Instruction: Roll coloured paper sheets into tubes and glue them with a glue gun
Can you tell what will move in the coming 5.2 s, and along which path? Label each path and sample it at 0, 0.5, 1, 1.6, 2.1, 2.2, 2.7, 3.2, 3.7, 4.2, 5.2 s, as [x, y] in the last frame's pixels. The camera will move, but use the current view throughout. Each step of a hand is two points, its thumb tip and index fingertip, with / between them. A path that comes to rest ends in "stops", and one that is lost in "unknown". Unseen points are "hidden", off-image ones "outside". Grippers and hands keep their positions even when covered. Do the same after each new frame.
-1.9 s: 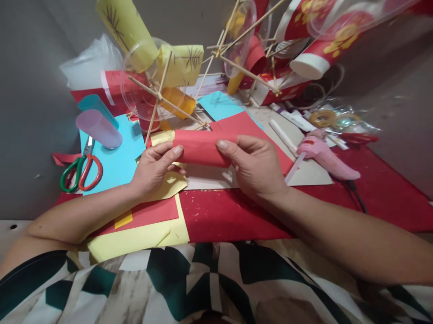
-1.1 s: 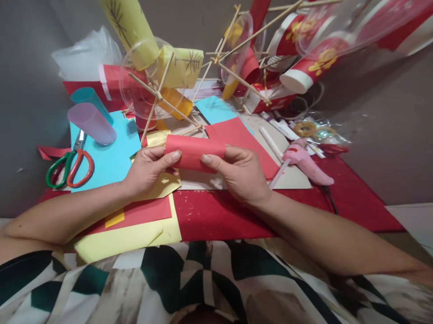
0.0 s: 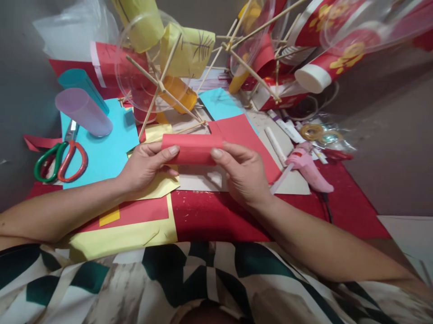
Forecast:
red paper tube: [192, 149] [187, 159] [187, 155] [190, 143] [191, 137] [193, 141] [190, 147] [226, 129] [204, 151] [209, 149] [190, 137]
left hand: [181, 149]/[185, 152] [187, 163]/[184, 173] [188, 159]/[180, 170] [174, 141]/[174, 152] [172, 143]/[174, 156] [174, 145]/[177, 156] [180, 149]/[181, 156] [170, 140]/[173, 142] [172, 145]/[173, 142] [174, 147]/[175, 142] [168, 141]/[174, 149]
right hand: [208, 152]/[204, 154] [194, 166]/[193, 159] [195, 162]/[193, 156] [217, 141]/[211, 149] [218, 143]/[217, 138] [216, 145]/[217, 141] [208, 151]/[206, 145] [244, 124]/[243, 129] [214, 145]/[213, 134] [237, 139]/[239, 101] [224, 119]/[222, 124]

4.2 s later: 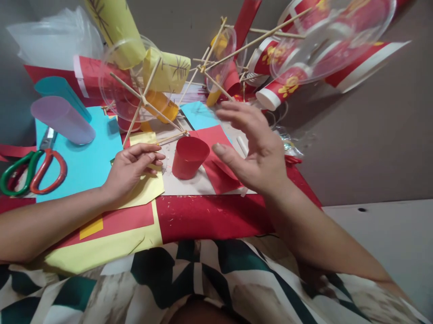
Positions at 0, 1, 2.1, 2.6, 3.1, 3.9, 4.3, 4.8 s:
red paper tube: [189, 157] [172, 147] [171, 151] [169, 154] [171, 160] [173, 162] [179, 159] [178, 159]
left hand: [159, 155]/[160, 151] [153, 150]/[159, 157] [165, 159]/[156, 175] [168, 163]/[164, 173] [172, 168]/[170, 173] [171, 168]/[168, 177] [172, 166]/[170, 168] [169, 167]/[171, 163]
right hand: [211, 149]/[212, 118] [201, 132]/[200, 135] [191, 151]/[189, 152] [188, 153]/[185, 155] [185, 159]/[182, 165] [203, 150]/[194, 173] [189, 162]/[186, 160] [186, 165]/[184, 159]

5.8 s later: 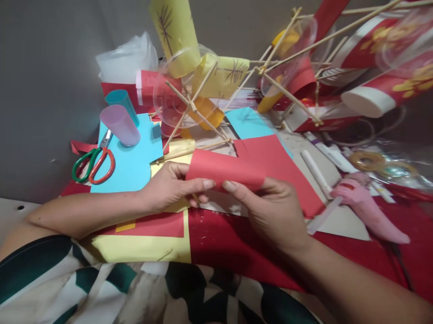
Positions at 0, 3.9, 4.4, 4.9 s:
red paper tube: [225, 172] [128, 131] stops
red paper sheet: [276, 164] [276, 164] [287, 158] [289, 174]

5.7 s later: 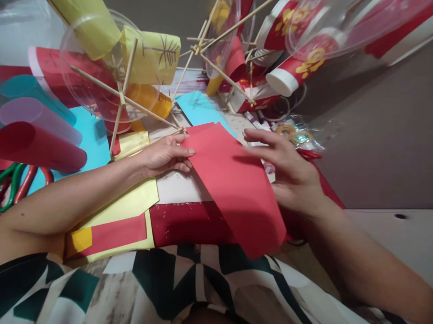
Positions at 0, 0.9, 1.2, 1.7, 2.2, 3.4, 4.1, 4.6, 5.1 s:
red paper sheet: [233, 184] [207, 173] [197, 175] [196, 178] [184, 178] [188, 185] [191, 186] [199, 185] [199, 190]
pink glue gun: [281, 157] [281, 157] [281, 157] [294, 158] [234, 141] [237, 143] [235, 142] [295, 144] [307, 155]
left hand: [196, 155]/[201, 146] [187, 139]/[188, 131] [188, 140]/[190, 131] [190, 141]/[192, 132] [183, 131]/[183, 128] [184, 134]/[183, 131] [184, 135]/[183, 132] [180, 143]/[184, 137] [184, 155]/[192, 137]
right hand: [241, 175]/[245, 149] [277, 171]/[272, 150] [277, 176]/[285, 156] [287, 171]/[299, 151] [236, 149]/[234, 132] [284, 124]/[283, 121] [238, 153]/[241, 135] [291, 151]/[299, 140] [275, 165]/[278, 163]

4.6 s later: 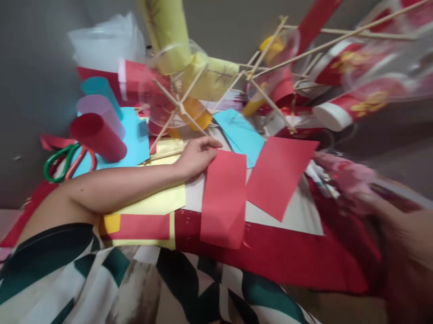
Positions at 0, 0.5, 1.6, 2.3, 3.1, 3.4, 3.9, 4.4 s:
red paper sheet: [225, 198] [223, 206] [305, 184] [243, 218] [272, 210] stops
pink glue gun: [352, 178] [373, 193] outside outside outside outside outside outside
stack of blue paper sheets: [240, 134] [240, 134] [240, 134] [240, 134] [259, 132] [267, 136] outside [260, 144]
left hand: [216, 153]/[221, 148] [217, 165]/[229, 149] [279, 140]/[278, 141] [237, 196]/[245, 182] [243, 138]/[241, 140] [244, 133]/[243, 137] [338, 101]/[315, 114] [248, 135]/[249, 133]
right hand: [340, 186]/[351, 175] [321, 196]/[323, 195] [406, 189]/[401, 180] [343, 164]/[324, 171] [366, 163]/[350, 166] [378, 160]/[359, 164] [406, 157]/[392, 165] [387, 154]/[379, 161]

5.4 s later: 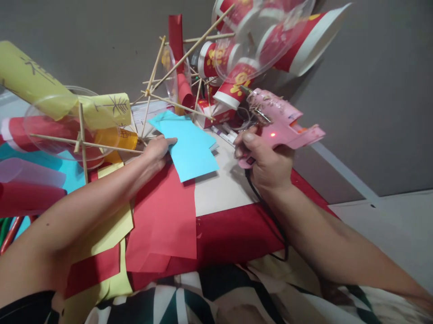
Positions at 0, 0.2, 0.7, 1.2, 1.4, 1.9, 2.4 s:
pink glue gun: [281, 121] [280, 122] [258, 126] [250, 139] [241, 147] [241, 148] [238, 148]
stack of blue paper sheets: [189, 147] [189, 150] [192, 172] [189, 183] [185, 176] [185, 181] [183, 168]
left hand: [178, 142]/[176, 138] [177, 148]/[176, 143] [182, 172]/[184, 161] [183, 174]/[188, 163] [180, 168]/[184, 159] [176, 169]/[181, 160] [172, 166]/[178, 157]
right hand: [242, 135]/[243, 143] [244, 131]/[245, 140] [226, 139]/[230, 145] [219, 155]/[220, 157] [212, 160]/[209, 157] [213, 165]/[208, 158] [210, 164]/[209, 158]

